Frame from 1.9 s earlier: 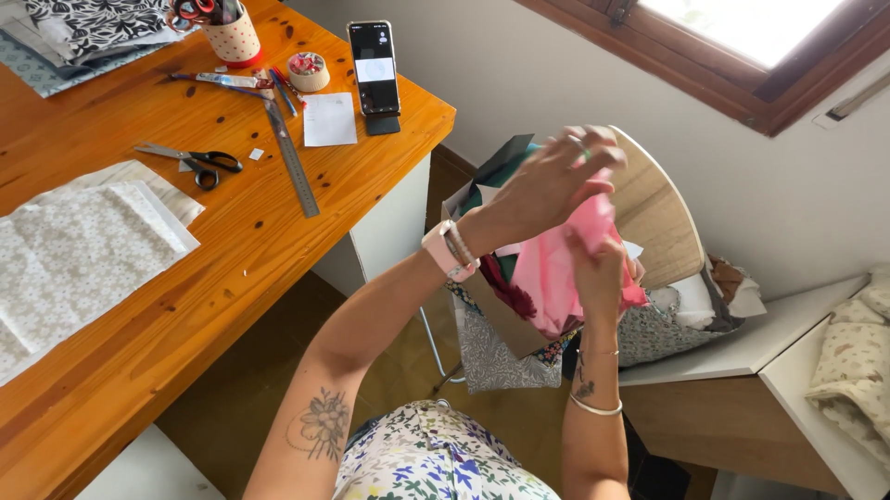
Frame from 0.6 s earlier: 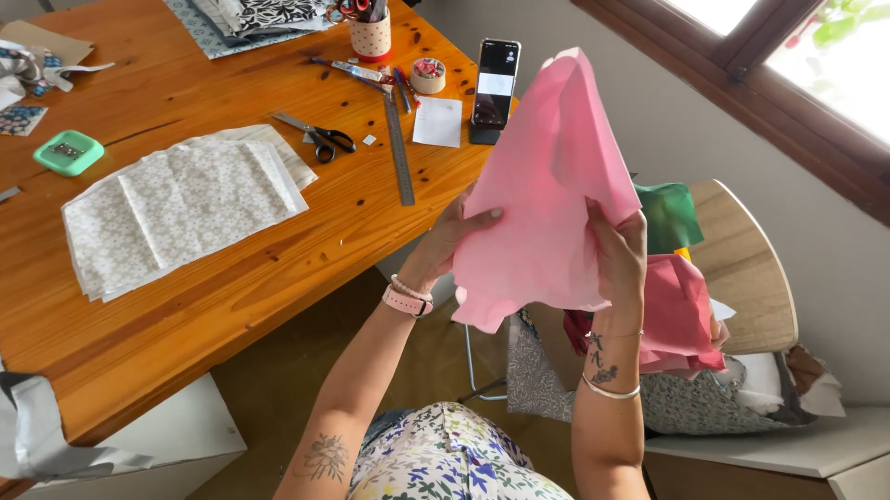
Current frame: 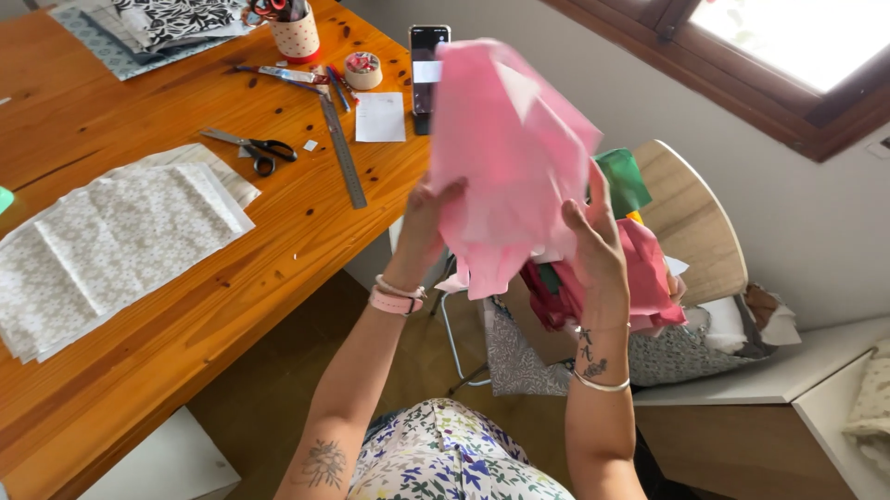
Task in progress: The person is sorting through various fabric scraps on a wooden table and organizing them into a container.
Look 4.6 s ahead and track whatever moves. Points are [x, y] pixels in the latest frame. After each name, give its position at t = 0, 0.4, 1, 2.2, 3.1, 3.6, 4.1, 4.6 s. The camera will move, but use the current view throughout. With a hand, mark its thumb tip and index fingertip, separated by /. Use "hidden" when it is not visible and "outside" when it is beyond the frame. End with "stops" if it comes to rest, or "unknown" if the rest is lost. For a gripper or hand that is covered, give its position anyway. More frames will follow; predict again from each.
light pink fabric: [503, 164] [258, 136] [186, 226] stops
folded maroon fabric: [545, 299] [545, 299] [529, 244] [531, 286] [600, 155] [203, 248] outside [27, 317]
red gingham scrap: hidden hidden hidden hidden hidden [272, 343] [86, 320] [33, 313]
left hand: [471, 176]/[463, 160] [261, 168]/[201, 163] [387, 201]/[388, 192] [516, 271]/[522, 277] [484, 191]/[460, 122] [214, 249]/[256, 243] [55, 377]/[99, 344] [75, 345]/[18, 328]
right hand: [569, 195]/[589, 151] [568, 241]/[574, 212] [534, 251]/[542, 260] [529, 319]/[536, 286] [628, 231]/[671, 228] [278, 230]/[255, 210] [164, 276]/[136, 260] [186, 305]/[176, 283]

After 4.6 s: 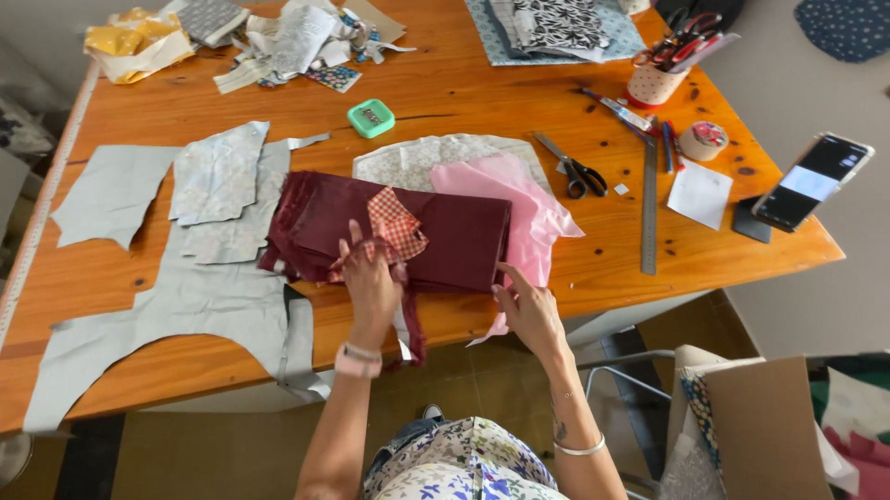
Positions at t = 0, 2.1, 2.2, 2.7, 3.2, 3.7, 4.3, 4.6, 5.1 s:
folded maroon fabric: [396, 233] [546, 283] stops
folded green fabric with pale stripe: [855, 372] [777, 406] [769, 405] outside [755, 380] [668, 346] [697, 358] [741, 362] [733, 434]
dusty rose fabric: [862, 458] outside [867, 480] outside outside stops
left hand: [397, 266]/[385, 237] outside outside outside outside [782, 349]/[753, 338] [823, 390]/[779, 335] [797, 407]/[793, 421] outside
right hand: [499, 290]/[497, 266] outside outside outside outside outside/[833, 371] [826, 409]/[838, 381] outside outside

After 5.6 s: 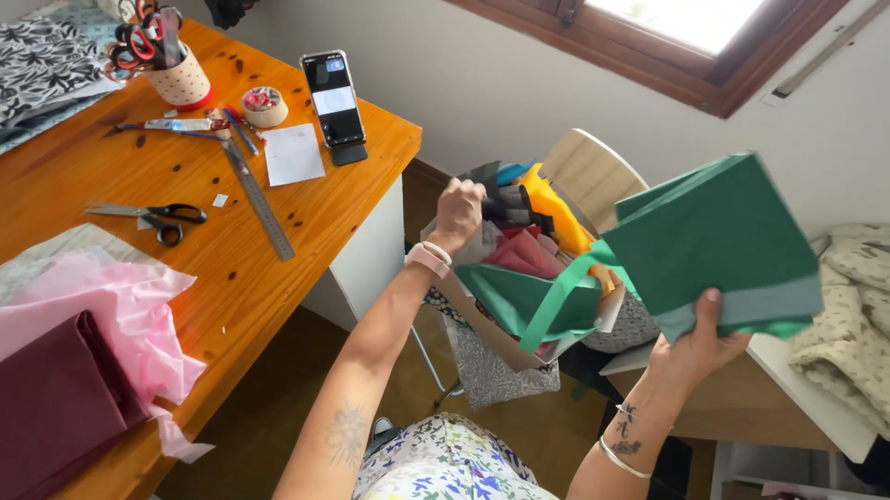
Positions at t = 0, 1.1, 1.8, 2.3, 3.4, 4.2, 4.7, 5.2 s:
folded green fabric with pale stripe: [720, 250] [667, 271] [651, 283] [535, 297] [505, 331] [493, 342] [492, 342] [533, 283]
dark gray fabric scrap: [498, 194] [550, 160] [686, 234] hidden hidden hidden hidden hidden
red fabric with silver backing: hidden hidden hidden hidden hidden [542, 252] [529, 297] [512, 185]
pink fabric with gray backing: hidden hidden hidden hidden hidden [598, 274] [576, 308] [563, 109]
left hand: [472, 199]/[482, 201] [537, 196]/[541, 182] [483, 220]/[490, 222] [507, 222]/[514, 218] [511, 286]/[510, 294] [529, 229]/[528, 220] [491, 275]/[497, 269] [489, 181]/[481, 179]
right hand: [709, 289]/[748, 278] [681, 297]/[703, 273] [617, 289]/[645, 267] [557, 297]/[570, 273] [524, 356]/[520, 325] [531, 376]/[519, 348] [529, 375]/[520, 349] [552, 283]/[599, 259]

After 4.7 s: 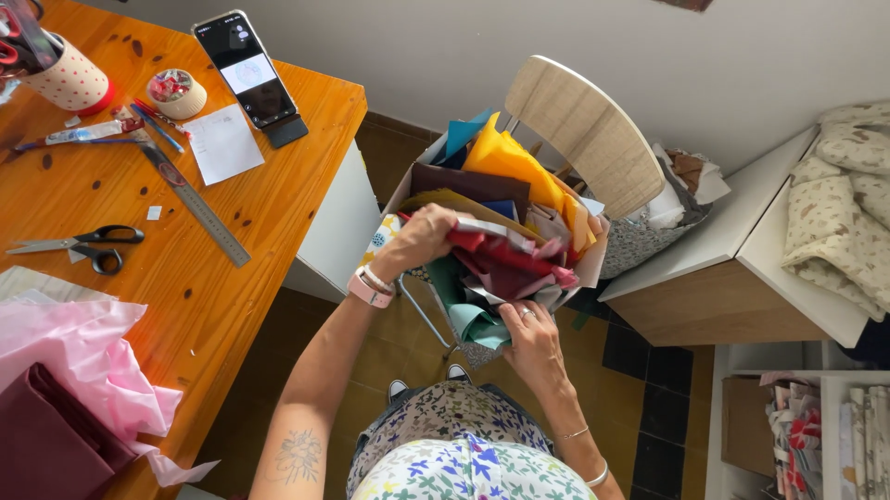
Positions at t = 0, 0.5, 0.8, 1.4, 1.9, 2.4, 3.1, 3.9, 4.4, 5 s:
folded green fabric with pale stripe: [470, 312] [499, 250] [486, 265] stops
red fabric with silver backing: [503, 257] [459, 142] [450, 175] [256, 224] outside outside outside outside outside outside
pink fabric with gray backing: [553, 261] [501, 39] [499, 59] [334, 144] outside outside outside hidden hidden hidden
left hand: [459, 241]/[464, 233] [431, 142]/[425, 138] [409, 168]/[411, 149] [350, 260]/[276, 217] outside outside outside outside outside outside
right hand: [515, 336]/[501, 313] [522, 243]/[568, 210] [510, 224]/[529, 178] [352, 215]/[334, 202] [89, 285]/[79, 284] outside outside outside outside outside/[11, 435]

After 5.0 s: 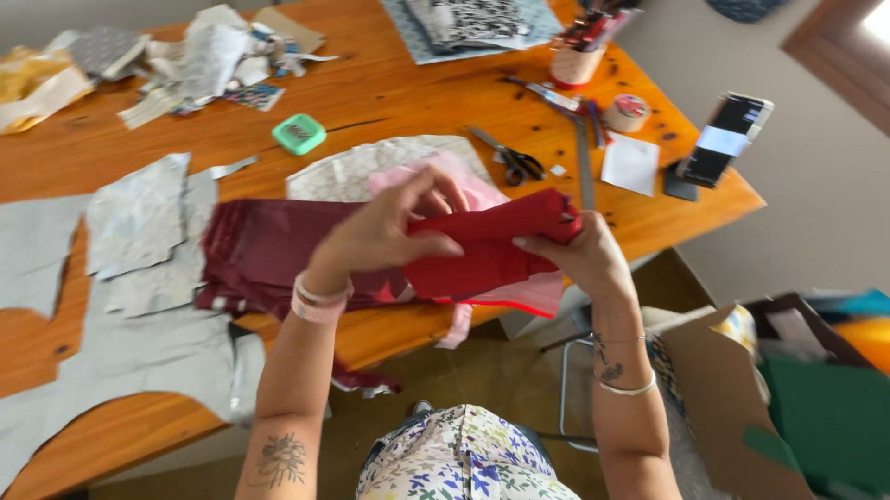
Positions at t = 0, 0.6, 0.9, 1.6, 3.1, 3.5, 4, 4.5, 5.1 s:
folded green fabric with pale stripe: [827, 424] [827, 424] [827, 424] [778, 455] [845, 459] outside stops
red fabric with silver backing: [489, 250] [837, 338] [844, 414] [803, 433] [762, 404] stops
folded light gray fabric: hidden hidden hidden hidden hidden hidden [830, 361] [829, 390] [867, 369]
left hand: [464, 257]/[464, 206] [809, 315]/[830, 320] [853, 380]/[878, 343] [836, 461]/[864, 429] [802, 403]/[813, 413] [863, 445]/[826, 444] [816, 391]/[805, 389] [762, 394]/[809, 372] [784, 418]/[770, 408]
right hand: [511, 245]/[531, 245] outside/[879, 399] [852, 470]/[829, 450] [831, 487]/[877, 435] outside/[827, 453] outside [816, 441]/[812, 425] [825, 425]/[834, 411] outside

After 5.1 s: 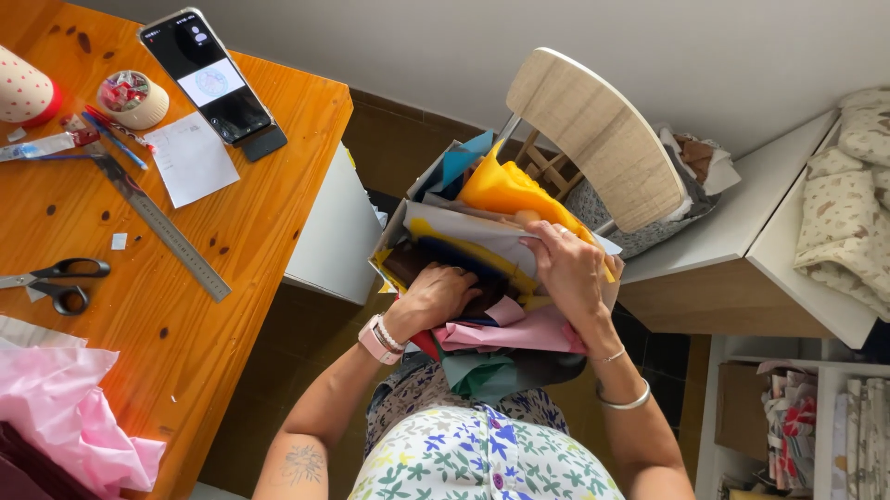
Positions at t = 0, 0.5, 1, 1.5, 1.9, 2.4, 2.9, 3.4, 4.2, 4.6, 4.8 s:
folded mauve pink fabric: [512, 332] [512, 332] [512, 332] [512, 332] [512, 332] [512, 332] [512, 332] [520, 305] [521, 320] stops
folded light gray fabric: [473, 233] [487, 251] [490, 228] [449, 264] [320, 254] outside [32, 465] stops
left hand: [479, 293]/[474, 285] [481, 292]/[475, 285] [476, 277]/[468, 275] [441, 272]/[447, 245] [230, 281]/[250, 245] outside [336, 275]/[338, 265] [495, 302]/[500, 297] [473, 278]/[479, 252] [473, 249]/[473, 249] [470, 241]/[466, 239]
right hand: [522, 243]/[527, 227] [526, 242]/[539, 222] [553, 249]/[564, 254] [561, 350]/[563, 333] [547, 295]/[569, 260] [506, 272]/[510, 240] [468, 342]/[462, 307] [558, 254]/[561, 227] [519, 232]/[525, 224] [502, 254]/[510, 244] [505, 260]/[513, 251]

